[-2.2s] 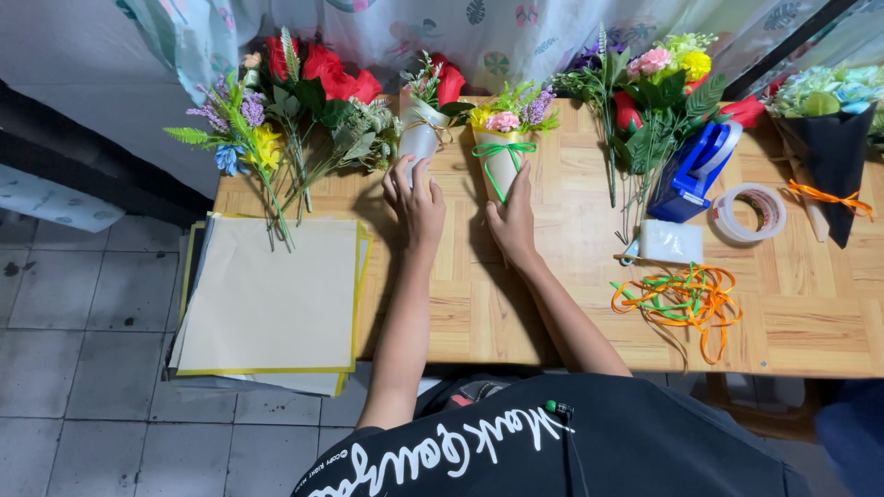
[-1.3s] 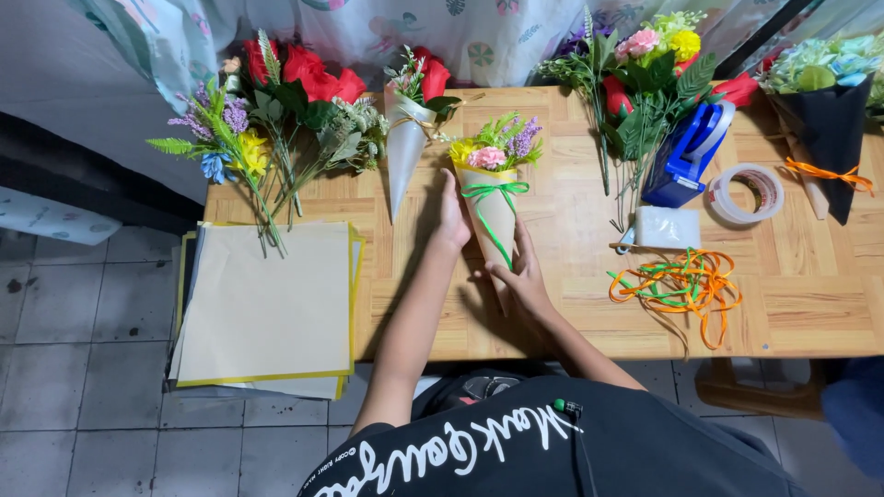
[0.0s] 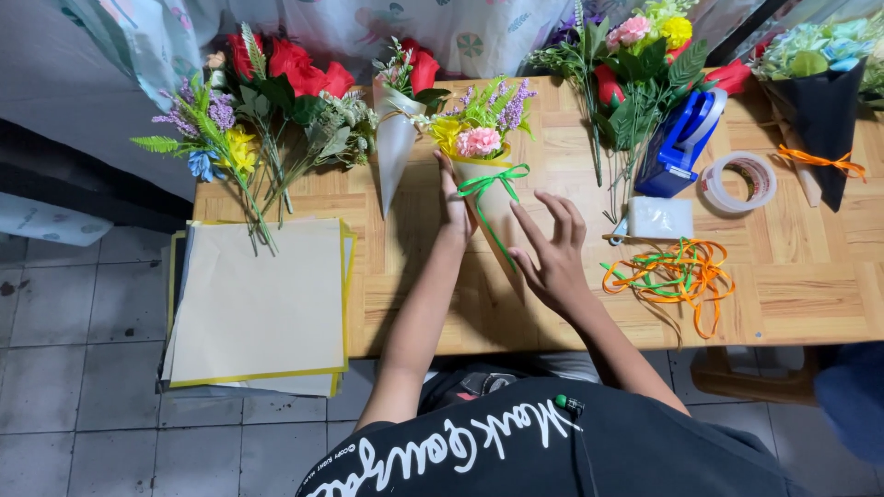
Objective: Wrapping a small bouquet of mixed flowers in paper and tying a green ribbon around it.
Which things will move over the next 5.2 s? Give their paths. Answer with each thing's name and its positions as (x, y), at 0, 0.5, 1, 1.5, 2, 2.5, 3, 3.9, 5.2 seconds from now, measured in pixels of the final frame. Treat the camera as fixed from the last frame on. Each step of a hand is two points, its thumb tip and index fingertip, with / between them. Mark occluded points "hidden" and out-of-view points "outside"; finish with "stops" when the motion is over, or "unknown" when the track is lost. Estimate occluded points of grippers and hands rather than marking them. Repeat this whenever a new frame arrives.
cream paper bouquet with green ribbon: (485, 179) (488, 185) (490, 186) (489, 191) (485, 191) (490, 197) (486, 195) (469, 193) (499, 166)
left hand: (437, 144)/(464, 135) (447, 144)/(470, 138) (459, 151)/(478, 142) (461, 150)/(477, 142) (457, 154)/(471, 147) (471, 157)/(480, 153) (460, 157)/(479, 151) (429, 163)/(450, 154) (460, 155)/(456, 141)
right hand: (509, 247)/(512, 205) (493, 246)/(498, 245) (485, 209)/(475, 204) (504, 204)/(486, 197) (533, 185)/(527, 177) (519, 180)/(514, 176) (483, 199)/(479, 185) (513, 271)/(509, 277) (542, 224)/(511, 231)

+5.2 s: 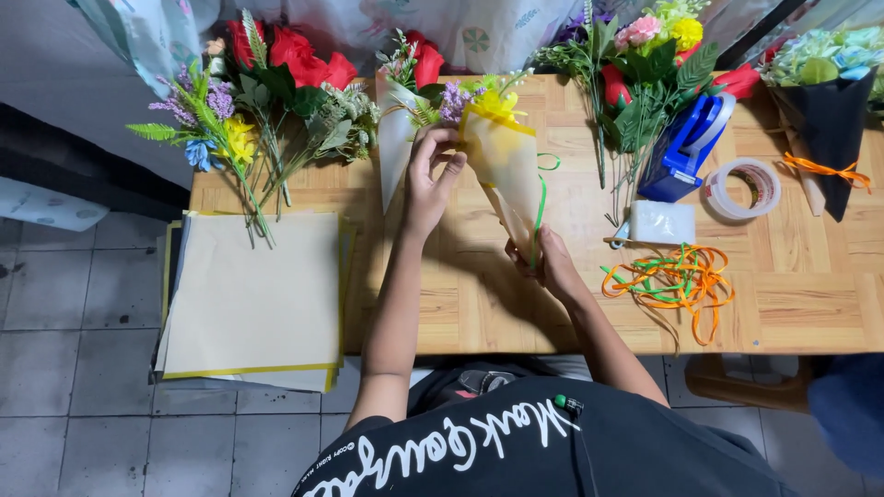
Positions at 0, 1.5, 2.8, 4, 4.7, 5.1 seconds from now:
cream paper bouquet with green ribbon: (501, 163) (529, 145) (490, 177) (505, 172) (505, 169) (510, 118)
left hand: (463, 152)/(459, 137) (486, 201)/(491, 191) (448, 107)/(499, 92) (472, 81)/(497, 78) (465, 84)/(490, 82) (394, 127)/(390, 120)
right hand: (544, 224)/(512, 230) (563, 207)/(514, 234) (515, 250)/(490, 250) (513, 253)/(503, 250) (511, 248)/(502, 247) (521, 215)/(507, 218)

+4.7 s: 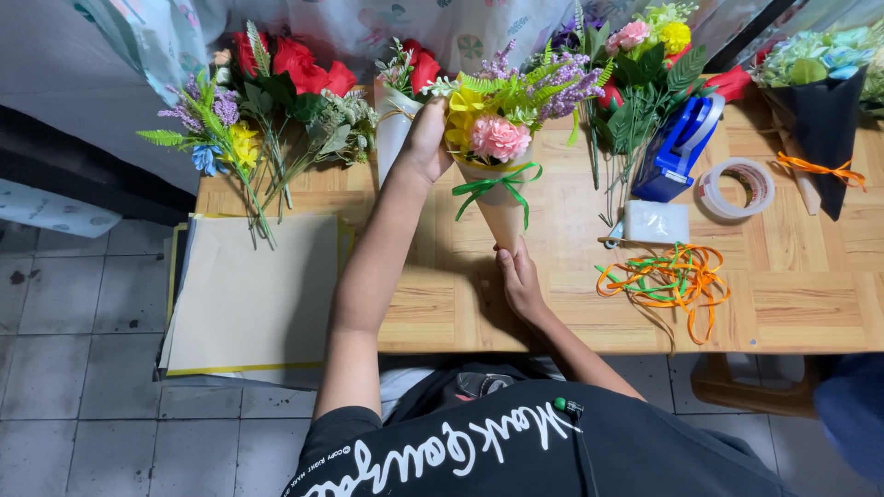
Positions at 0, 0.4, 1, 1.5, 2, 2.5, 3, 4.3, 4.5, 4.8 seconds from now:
cream paper bouquet with green ribbon: (499, 170) (502, 121) (501, 96) (507, 99) (477, 105) (457, 106) (458, 110) (447, 114) stops
left hand: (458, 88)/(482, 86) (389, 130)/(386, 124) (417, 174)/(395, 143) (437, 149)/(436, 129) (424, 193)/(410, 183) (435, 172)/(423, 168) (446, 196)/(426, 198) (412, 189)/(396, 167) (426, 167)/(412, 157) (424, 156)/(415, 159)
right hand: (506, 248)/(498, 247) (514, 215)/(502, 218) (508, 190)/(497, 199) (510, 192)/(500, 199) (475, 185)/(467, 194) (444, 189)/(448, 205) (445, 199)/(463, 197) (425, 199)/(437, 198) stops

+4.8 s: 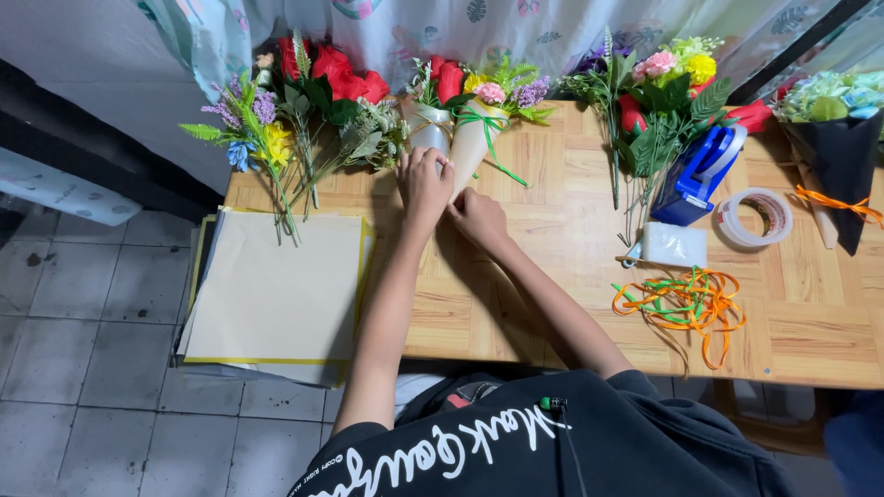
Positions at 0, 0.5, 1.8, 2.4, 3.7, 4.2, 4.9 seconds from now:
sprig of small white flowers with leaves: (365, 139) (365, 139) (326, 106) (266, 95) (536, 153) (550, 157) (558, 159)
left hand: (451, 165)/(442, 167) (419, 193)/(407, 195) (299, 137)/(302, 139) (277, 125)/(308, 136) (526, 219)/(535, 224) (523, 221)/(531, 229) (334, 149)/(323, 141)
right hand: (447, 206)/(459, 209) (466, 193)/(479, 183) (477, 191)/(477, 173) (478, 192)/(476, 174) (525, 195)/(521, 207) (521, 199)/(520, 208) (530, 198)/(525, 193)

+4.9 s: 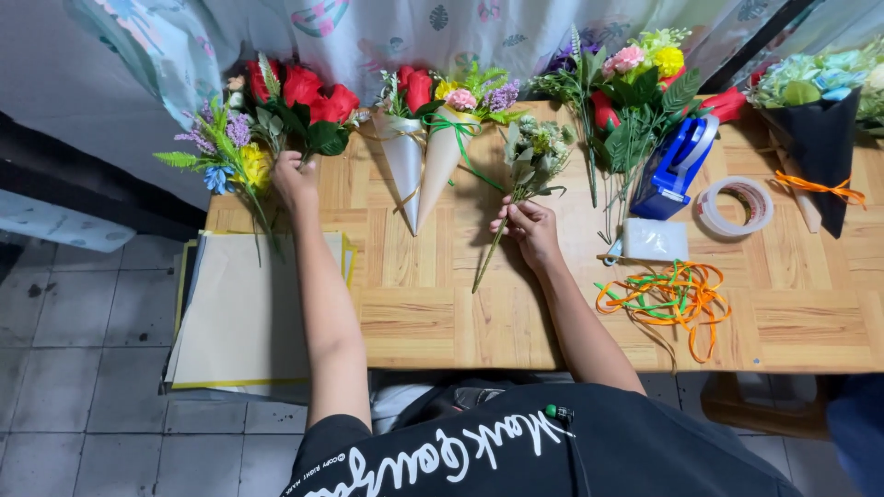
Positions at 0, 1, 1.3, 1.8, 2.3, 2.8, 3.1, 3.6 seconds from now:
sprig of small white flowers with leaves: (533, 163) (555, 150) (565, 147) (542, 144) (525, 153) (519, 157) (519, 157) (556, 149)
red rose stem: (325, 109) (526, 182) (533, 191) (523, 196) (508, 206) (505, 213) (501, 210) (505, 187)
left hand: (312, 163)/(300, 156) (486, 222)/(490, 215) (493, 232)/(494, 229) (484, 203)/(484, 191) (505, 201)/(497, 205) (508, 218)/(495, 217) (491, 203)/(482, 204) (512, 261)/(505, 248)
right hand: (508, 204)/(503, 199) (525, 202)/(520, 199) (548, 202)/(532, 177) (532, 215)/(518, 202) (523, 213)/(514, 214) (524, 210)/(517, 223) (521, 207)/(515, 225) (525, 203)/(515, 200)

